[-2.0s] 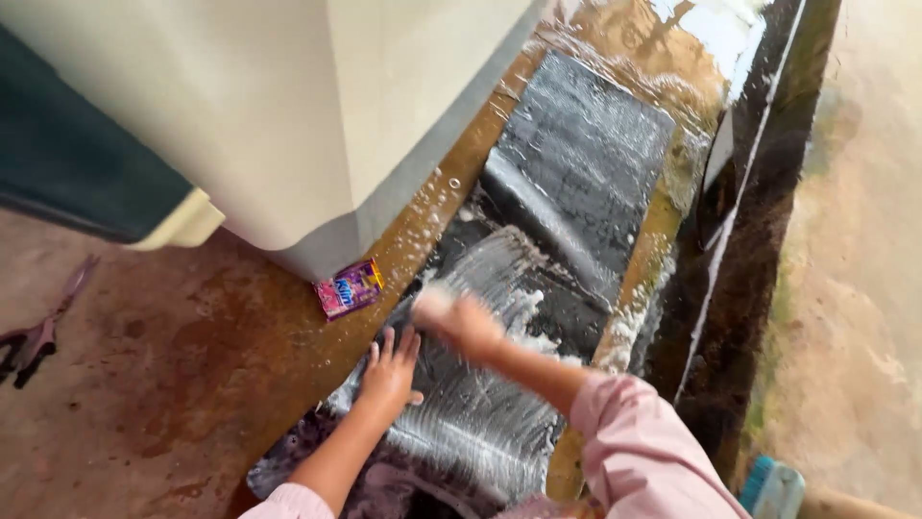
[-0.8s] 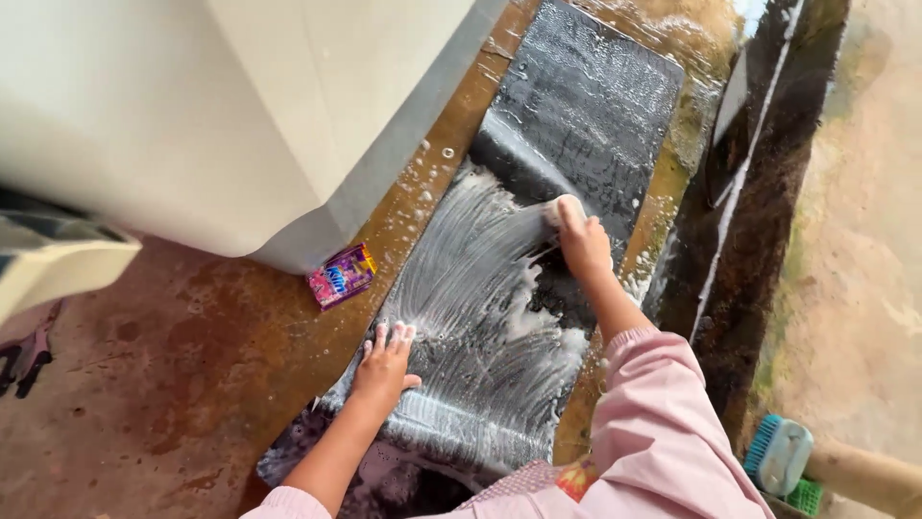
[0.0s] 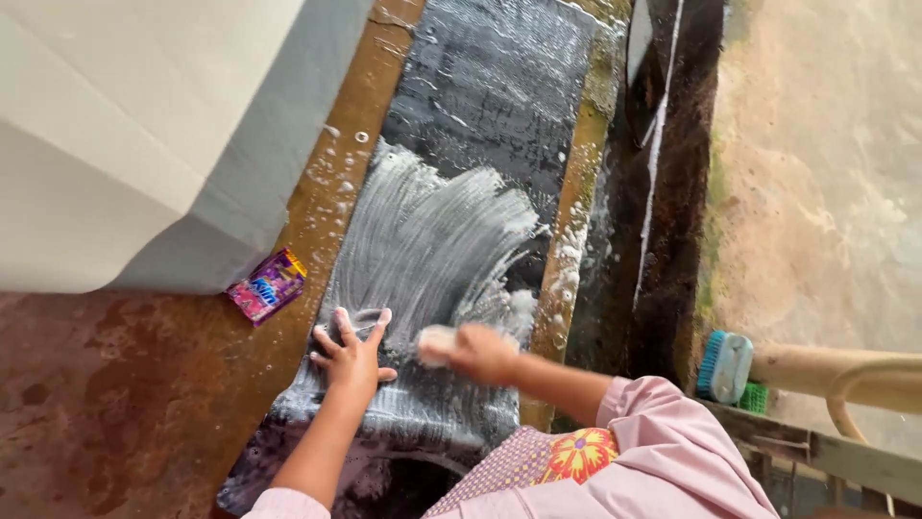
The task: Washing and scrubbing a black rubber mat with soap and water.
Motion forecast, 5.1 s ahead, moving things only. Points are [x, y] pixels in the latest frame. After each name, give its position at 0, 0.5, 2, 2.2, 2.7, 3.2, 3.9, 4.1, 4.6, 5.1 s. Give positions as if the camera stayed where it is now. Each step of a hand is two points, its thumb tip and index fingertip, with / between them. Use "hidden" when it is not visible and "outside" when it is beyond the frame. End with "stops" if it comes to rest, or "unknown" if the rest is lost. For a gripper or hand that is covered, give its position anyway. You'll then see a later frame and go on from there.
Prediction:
black rubber mat: [439, 245] [439, 245] [439, 245] [439, 245] [439, 245] [439, 245] [449, 266] [443, 284] [429, 284] [429, 284]
white scrub brush: [447, 346] [482, 346] [452, 226] [450, 193] [383, 201] [425, 185] [533, 315] [546, 348] [522, 289] [502, 177]
left hand: [390, 371]/[382, 310] [385, 375]/[382, 308] [390, 374]/[378, 305] [393, 370]/[379, 302] [393, 366]/[380, 299] [384, 360]/[383, 301] [348, 270]/[337, 281] [326, 299]/[318, 307] [396, 338]/[379, 295] [398, 360]/[371, 281]
right hand: [442, 346]/[459, 341] [477, 356]/[492, 353] [447, 240]/[456, 239] [448, 203]/[438, 186] [398, 221]/[374, 202] [418, 195]/[431, 159] [526, 304]/[526, 305] [534, 337]/[534, 335] [512, 275]/[510, 283] [493, 180]/[485, 162]

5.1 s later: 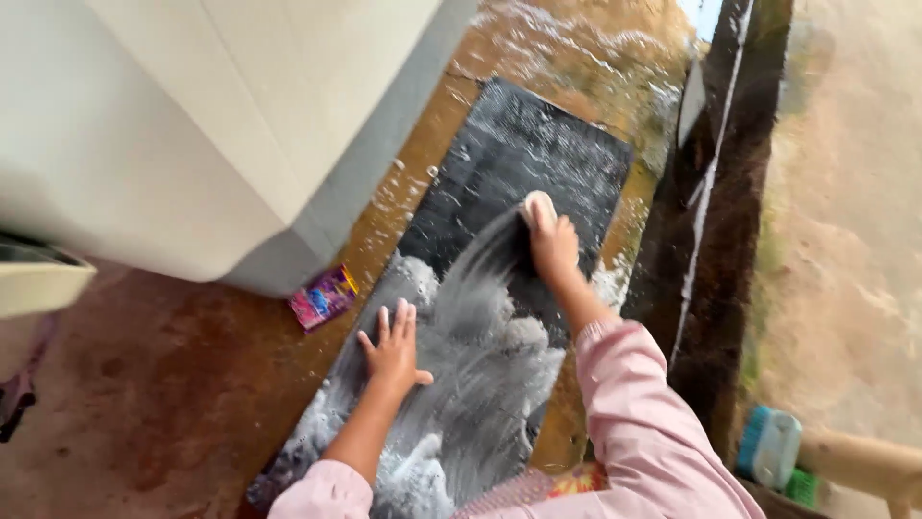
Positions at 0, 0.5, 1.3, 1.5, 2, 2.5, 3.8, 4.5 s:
black rubber mat: [461, 317] [461, 317] [461, 317] [461, 317] [461, 317] [461, 317] [461, 317] [457, 346]
white scrub brush: [542, 219] [515, 200] [442, 209] [412, 264] [469, 316] [472, 354] [567, 333] [564, 387]
left hand: [429, 384]/[411, 305] [411, 361]/[400, 296] [412, 361]/[396, 309] [408, 362]/[395, 309] [403, 362]/[394, 313] [423, 387]/[430, 338] [414, 352]/[404, 333] [351, 320]/[345, 326]
right hand: [534, 221]/[527, 204] [508, 202]/[507, 184] [443, 218]/[431, 206] [415, 276]/[427, 258] [462, 321]/[479, 325] [474, 361]/[472, 344] [560, 325]/[574, 309] [556, 381]/[553, 380]

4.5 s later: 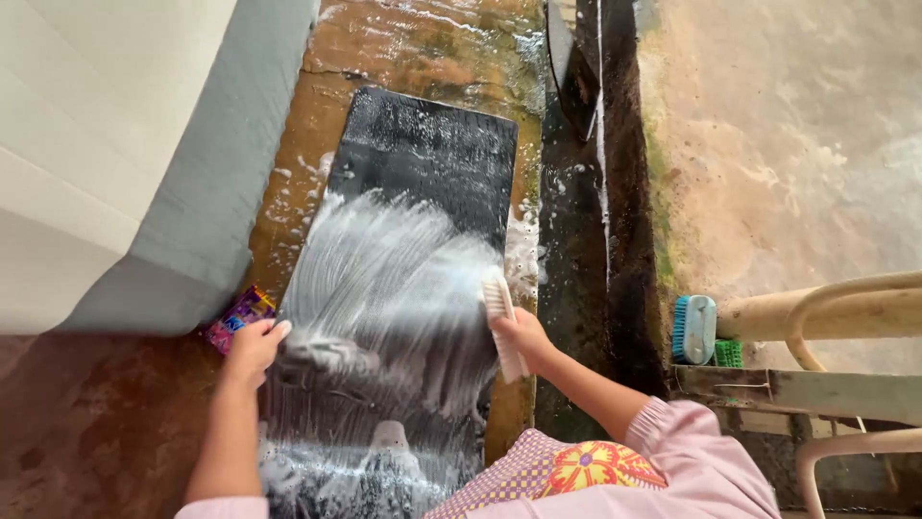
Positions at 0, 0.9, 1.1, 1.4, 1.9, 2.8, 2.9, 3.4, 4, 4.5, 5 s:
white scrub brush: [504, 324] [409, 264] [428, 210] [401, 214] [388, 190] [460, 206] [458, 209] [472, 241] [453, 372] [486, 352] [443, 248]
left hand: [289, 327]/[286, 335] [381, 373]/[345, 318] [387, 376]/[351, 319] [379, 369]/[336, 321] [370, 376]/[341, 333] [366, 372]/[338, 327] [367, 375]/[357, 328] [356, 377]/[361, 336] [422, 383]/[423, 338] [415, 390]/[422, 341] [396, 394]/[388, 327]
right hand: [494, 322]/[494, 322] [418, 276]/[411, 275] [427, 223]/[421, 212] [400, 233]/[404, 231] [396, 199]/[378, 182] [458, 218]/[447, 207] [455, 223]/[444, 210] [475, 255]/[460, 242] [467, 365]/[465, 355] [486, 358]/[500, 357] [433, 242]/[433, 228]

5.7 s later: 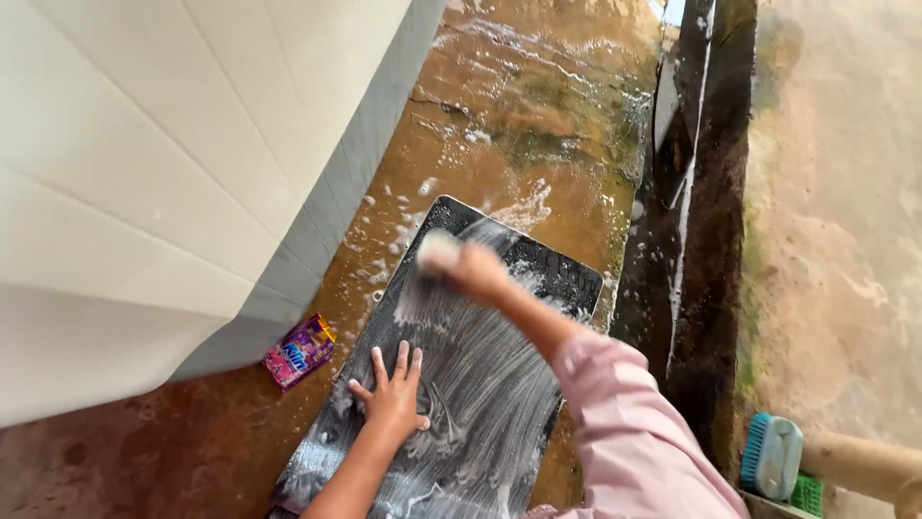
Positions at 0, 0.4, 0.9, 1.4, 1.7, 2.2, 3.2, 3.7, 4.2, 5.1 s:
white scrub brush: [444, 255] [434, 277] [531, 250] [548, 292] [607, 292] [596, 323] [518, 283] [507, 244] [462, 250] [541, 320]
left hand: [427, 428]/[419, 350] [428, 436]/[429, 338] [422, 437]/[426, 337] [423, 430]/[425, 333] [420, 428]/[423, 332] [417, 429]/[419, 332] [417, 432]/[421, 333] [422, 435]/[425, 334] [422, 434]/[431, 333] [431, 413]/[450, 367]
right hand: [434, 261]/[457, 262] [441, 295]/[430, 284] [521, 254]/[526, 234] [539, 307]/[534, 290] [584, 305]/[580, 297] [579, 327]/[579, 310] [512, 287]/[490, 272] [494, 255]/[485, 233] [465, 267]/[453, 240] [611, 424]/[617, 413]

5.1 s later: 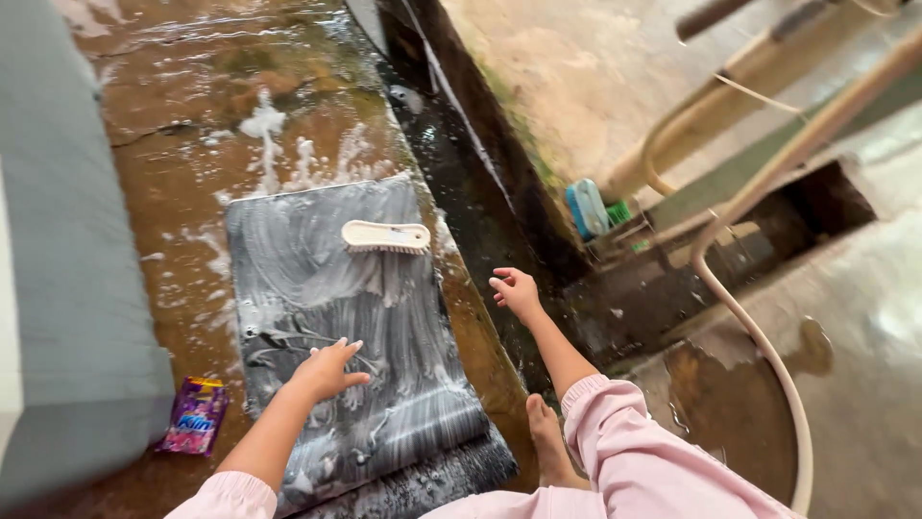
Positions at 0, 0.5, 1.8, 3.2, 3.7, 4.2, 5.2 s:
black rubber mat: [353, 346] [353, 346] [353, 346] [316, 403] [301, 398] [301, 410] [295, 381]
left hand: [365, 382]/[357, 340] [393, 340]/[388, 313] [425, 323]/[416, 307] [445, 438]/[444, 410] [402, 378]/[404, 364] [445, 449]/[441, 422] [421, 399]/[433, 381]
right hand: [491, 280]/[494, 271] [479, 344]/[478, 335] [454, 391]/[456, 371] [461, 402]/[455, 390] [438, 465]/[446, 438] [427, 442]/[438, 417] [403, 459]/[434, 402]

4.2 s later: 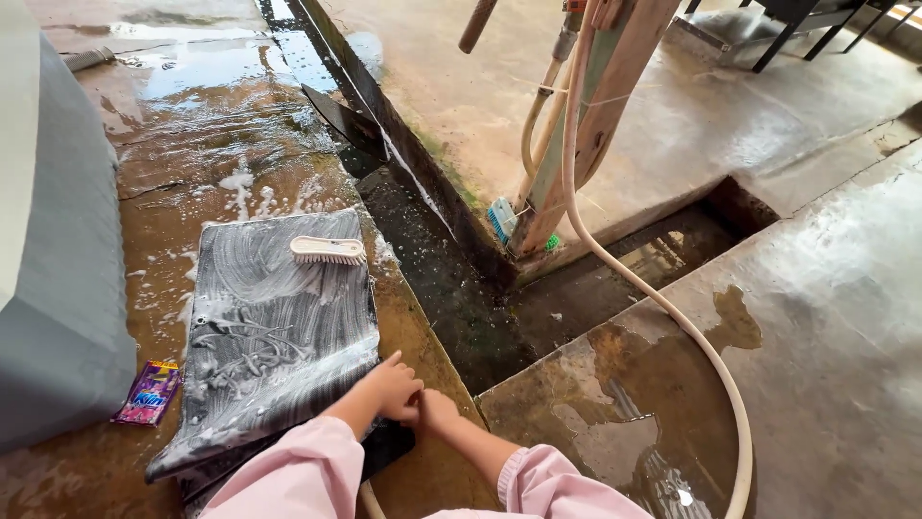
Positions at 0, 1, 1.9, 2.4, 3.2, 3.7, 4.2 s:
black rubber mat: [274, 360] [275, 351] [279, 373] [276, 361] [279, 360] [280, 358] [298, 364]
beige water hose: [670, 310] [670, 310] [670, 310] [670, 310] [401, 422] [403, 441] [425, 485]
left hand: [412, 416]/[409, 395] [393, 381]/[403, 364] [370, 370]/[352, 332] [330, 368]/[340, 310] [381, 388]/[376, 349] [389, 380]/[393, 352] [441, 391]/[435, 384]
right hand: [401, 425]/[413, 404] [375, 435]/[404, 384] [370, 364]/[367, 346] [392, 357]/[384, 343] [401, 373]/[407, 392] [412, 389]/[405, 406] [392, 403]/[377, 419]

